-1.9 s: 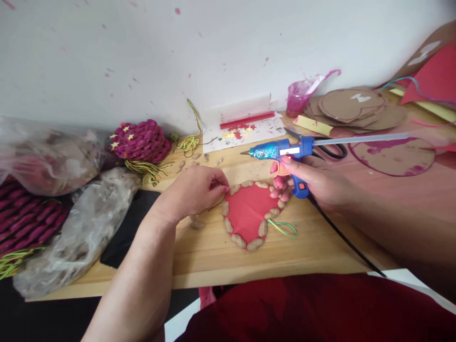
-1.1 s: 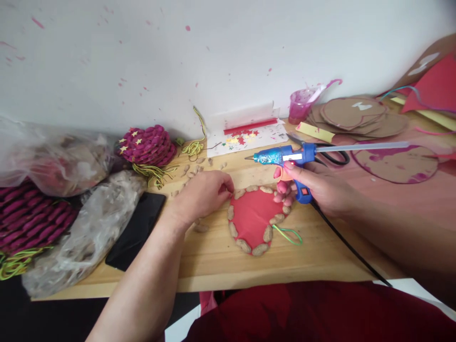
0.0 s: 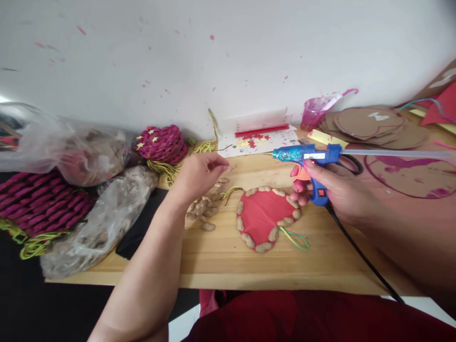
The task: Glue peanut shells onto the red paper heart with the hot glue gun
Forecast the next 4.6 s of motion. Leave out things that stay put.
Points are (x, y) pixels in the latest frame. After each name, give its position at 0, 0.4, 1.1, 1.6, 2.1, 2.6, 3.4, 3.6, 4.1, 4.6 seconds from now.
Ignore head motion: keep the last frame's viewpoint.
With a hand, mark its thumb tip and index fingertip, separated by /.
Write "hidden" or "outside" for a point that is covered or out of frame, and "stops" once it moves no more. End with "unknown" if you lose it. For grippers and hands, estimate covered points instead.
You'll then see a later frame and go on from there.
left hand: (224, 168)/(225, 169) (248, 195)/(249, 192) (205, 155)/(205, 162) (198, 173)/(200, 175) (205, 180)/(210, 180) (207, 187)/(211, 186) (201, 174)/(205, 174) (201, 169)/(199, 173) (197, 169)/(201, 170) (229, 170)/(230, 168)

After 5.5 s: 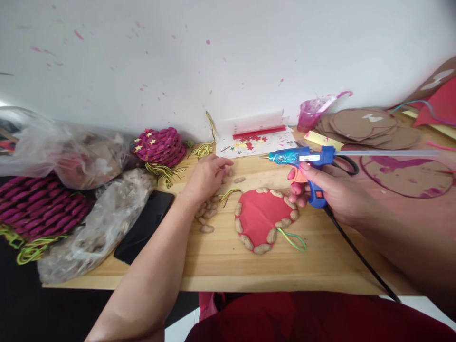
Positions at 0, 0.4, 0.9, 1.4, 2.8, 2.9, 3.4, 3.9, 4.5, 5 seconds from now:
left hand: (226, 170)/(231, 167) (225, 171)/(223, 173) (226, 173)/(228, 173) (243, 193)/(246, 192) (209, 169)/(209, 178) (205, 168)/(207, 173) (194, 187)/(198, 187) unknown

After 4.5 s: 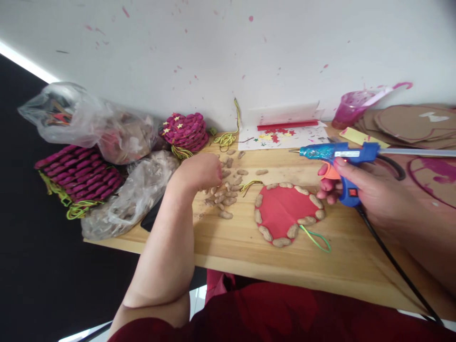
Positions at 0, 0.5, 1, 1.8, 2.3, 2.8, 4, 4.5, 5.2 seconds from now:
blue hot glue gun: (343, 154) (343, 154) (345, 152) (342, 152) (340, 152) (338, 153) (337, 155) (334, 160) (336, 159)
red paper heart with peanut shell border: (284, 212) (284, 212) (284, 212) (284, 212) (284, 212) (284, 212) (295, 214) (292, 213) (299, 209)
left hand: (214, 182)/(219, 184) (220, 175)/(222, 176) (217, 179)/(219, 181) (258, 188)/(259, 192) (265, 190)/(267, 192) (267, 176)/(266, 178) (269, 196)/(263, 177) (260, 192)/(265, 181) (267, 181)/(272, 182)
right hand: (327, 157)/(326, 174) (329, 160)/(325, 176) (333, 157)/(325, 173) (327, 154)/(325, 172) (328, 155)/(322, 174) (323, 156)/(322, 174) (325, 160)/(320, 177) (323, 166)/(318, 181) (325, 164)/(322, 181)

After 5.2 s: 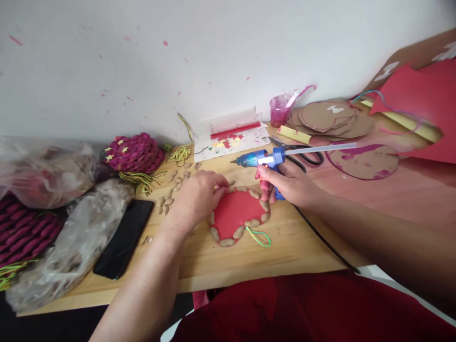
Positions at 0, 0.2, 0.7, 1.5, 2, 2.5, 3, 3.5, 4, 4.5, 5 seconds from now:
blue hot glue gun: (264, 160) (264, 159) (264, 160) (279, 149) (283, 158) (280, 161) (280, 161) (279, 159) (279, 159) (278, 161) (277, 171)
peanut shell: hidden hidden hidden (223, 181) (216, 169) (217, 173) (219, 174) (218, 173) (215, 173) (214, 172) (212, 170)
left hand: (222, 188)/(227, 187) (221, 190)/(226, 190) (221, 190)/(226, 191) (226, 180)/(223, 178) (217, 166)/(214, 174) (218, 168)/(215, 177) (219, 170)/(217, 177) (217, 170)/(218, 173) (216, 168)/(217, 171) (216, 168)/(216, 173) (213, 165)/(211, 172)
right hand: (254, 167)/(261, 179) (255, 167)/(262, 180) (255, 167)/(262, 181) (271, 158)/(266, 174) (276, 170)/(272, 189) (271, 173)/(269, 190) (270, 172)/(270, 191) (270, 170)/(270, 189) (271, 171)/(272, 192) (270, 173)/(272, 193) (268, 184)/(272, 203)

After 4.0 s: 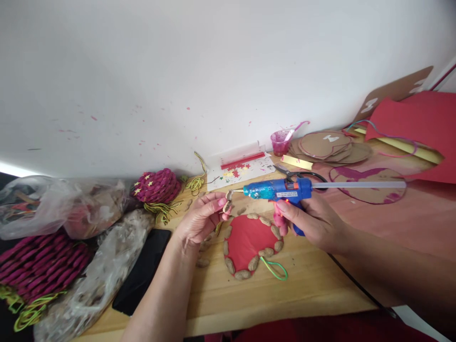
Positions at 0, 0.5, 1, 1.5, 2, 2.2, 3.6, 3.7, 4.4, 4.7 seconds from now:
blue hot glue gun: (282, 191) (281, 192) (281, 202) (279, 206) (278, 206) (278, 206) (280, 202) stops
right hand: (276, 202)/(280, 220) (276, 203)/(280, 221) (274, 213)/(281, 231) (271, 218)/(278, 234) (272, 219)/(279, 236) (272, 219)/(279, 237) (274, 214)/(282, 231) stops

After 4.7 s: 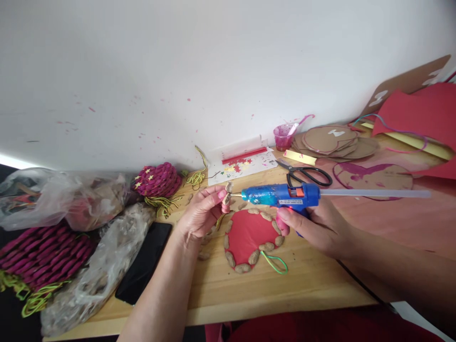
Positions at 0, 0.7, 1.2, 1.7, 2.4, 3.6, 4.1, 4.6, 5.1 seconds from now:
blue hot glue gun: (285, 198) (284, 198) (284, 198) (286, 186) (276, 183) stops
peanut shell: (228, 194) (229, 195) (229, 195) (226, 194) hidden hidden (235, 217) hidden hidden
left hand: (229, 193)/(225, 199) (230, 193)/(227, 199) (230, 193)/(225, 200) (227, 193)/(225, 195) (235, 213)/(237, 214) (236, 214)/(237, 215) (226, 204)/(229, 205) (235, 215)/(239, 210) (234, 215)/(239, 214)
right hand: (276, 209)/(285, 226) (275, 213)/(284, 227) (275, 213)/(284, 226) (278, 196)/(282, 213) (268, 186)/(268, 199) stops

